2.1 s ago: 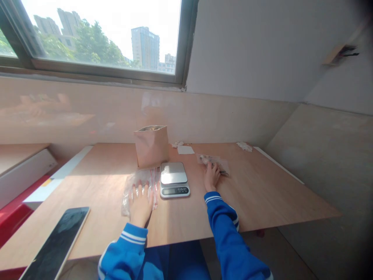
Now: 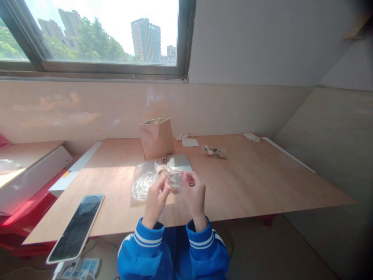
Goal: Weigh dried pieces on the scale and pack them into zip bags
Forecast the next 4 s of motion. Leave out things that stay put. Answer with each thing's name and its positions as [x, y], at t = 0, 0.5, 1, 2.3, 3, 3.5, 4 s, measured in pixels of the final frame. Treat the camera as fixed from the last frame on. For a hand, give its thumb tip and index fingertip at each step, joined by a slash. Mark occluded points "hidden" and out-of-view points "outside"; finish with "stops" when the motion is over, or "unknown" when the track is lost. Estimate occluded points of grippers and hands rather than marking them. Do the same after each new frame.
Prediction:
clear zip bag with red seal: [171, 177] [177, 178] [159, 173] [144, 175] [145, 173] stops
handful of pale and dark dried pieces: [170, 179] [175, 178] [160, 175] [156, 161] [148, 114] [158, 120] hidden
left hand: [169, 180]/[167, 190] [160, 175]/[171, 173] [153, 170]/[160, 171] [143, 171]/[148, 169] unknown
right hand: [186, 173]/[183, 176] [195, 169]/[191, 172] [160, 169]/[156, 164] [160, 158]/[160, 158] [145, 116]/[147, 115] [157, 121]/[156, 119] [161, 120]/[159, 115]

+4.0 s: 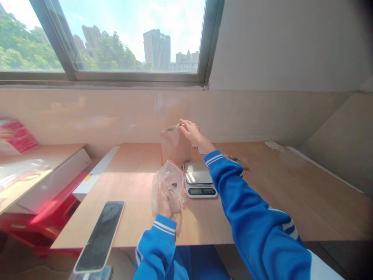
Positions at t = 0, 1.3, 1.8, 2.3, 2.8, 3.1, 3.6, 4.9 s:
clear zip bag with red seal: [169, 181] [166, 172] [164, 174] [166, 178] [166, 178] [167, 178] [170, 178] [169, 191]
dark dried piece: [174, 185] [173, 176] [172, 164] [172, 126] [177, 125] [176, 129] hidden hidden
left hand: [162, 181]/[168, 176] [172, 181]/[169, 172] [164, 181]/[164, 179] [163, 184]/[164, 183] [164, 185]/[165, 183] [165, 184]/[166, 183] [169, 183]/[169, 183] [172, 189]/[170, 179]
right hand: [182, 127]/[179, 121] [174, 177]/[172, 174] [176, 164]/[176, 163] [174, 124]/[175, 126] [180, 125]/[178, 126] [182, 131]/[178, 132] [183, 128]/[180, 128] [231, 164]/[228, 162]

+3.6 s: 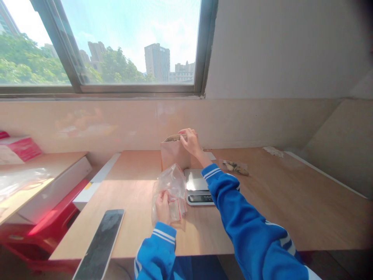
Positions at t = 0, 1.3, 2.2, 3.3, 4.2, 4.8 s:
clear zip bag with red seal: [170, 185] [170, 197] [173, 198] stops
clear zip bag with red seal: [234, 167] [235, 167] [209, 199] [195, 196] stops
handful of pale and dark dried pieces: [232, 166] [233, 165] [210, 199] hidden [194, 190] [196, 190]
left hand: [168, 190]/[169, 190] [172, 196]/[170, 186] [202, 197]/[200, 206] [190, 194]/[190, 200] [190, 194]/[192, 200] [191, 195]/[191, 206]
right hand: [181, 136]/[179, 136] [230, 170]/[228, 168] [219, 186]/[225, 181] [193, 196]/[190, 205] [193, 197]/[191, 202] [195, 197]/[197, 202]

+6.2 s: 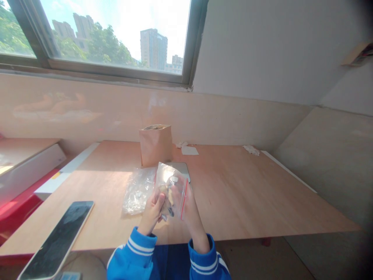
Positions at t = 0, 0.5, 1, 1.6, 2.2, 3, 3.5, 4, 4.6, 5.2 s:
clear zip bag with red seal: [171, 191] [169, 189] [166, 186] [136, 184] [135, 182] [137, 181] [137, 179] [137, 179] [141, 184] [140, 185]
handful of pale and dark dried pieces: [171, 195] [169, 192] [172, 190] [183, 184] [159, 116] [158, 124] hidden hidden hidden hidden
brown dried piece: hidden hidden hidden [138, 193] [137, 189] [139, 189] [141, 186] [139, 188] [159, 116] hidden
left hand: [166, 192]/[169, 194] [163, 189]/[163, 186] [162, 189]/[160, 188] [137, 188]/[140, 184] [139, 191]/[137, 186] [139, 191]/[138, 184] [140, 189]/[139, 179] [135, 186]/[139, 176] [132, 187]/[136, 184] [133, 188]/[131, 182]
right hand: [173, 186]/[174, 176] [173, 187]/[178, 182] [165, 189]/[173, 182] [177, 184]/[183, 180] [154, 119]/[160, 112] [158, 124]/[160, 124] [155, 148]/[148, 150] [141, 188]/[142, 186] [161, 117]/[162, 115] [178, 130]/[173, 129]

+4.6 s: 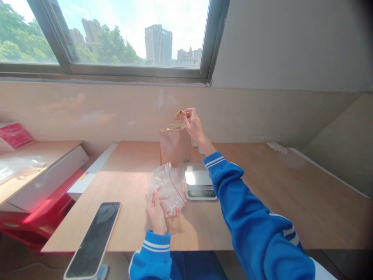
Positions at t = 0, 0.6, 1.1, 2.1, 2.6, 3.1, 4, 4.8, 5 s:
clear zip bag with red seal: [166, 187] [167, 189] [171, 189] [165, 193] [203, 207] stops
left hand: [157, 190]/[159, 186] [160, 191]/[155, 184] [172, 185]/[173, 175] [173, 187]/[171, 182] [191, 127]/[190, 120] [182, 127]/[180, 126] [187, 129]/[184, 130] [191, 130]/[184, 133] [191, 131]/[184, 135]
right hand: [183, 117]/[183, 114] [200, 129]/[195, 128] [229, 173]/[225, 172] [228, 180]/[228, 181] [227, 180]/[224, 182] [220, 197]/[208, 193] [229, 186]/[219, 184] [231, 184]/[223, 185] [232, 184]/[224, 185]

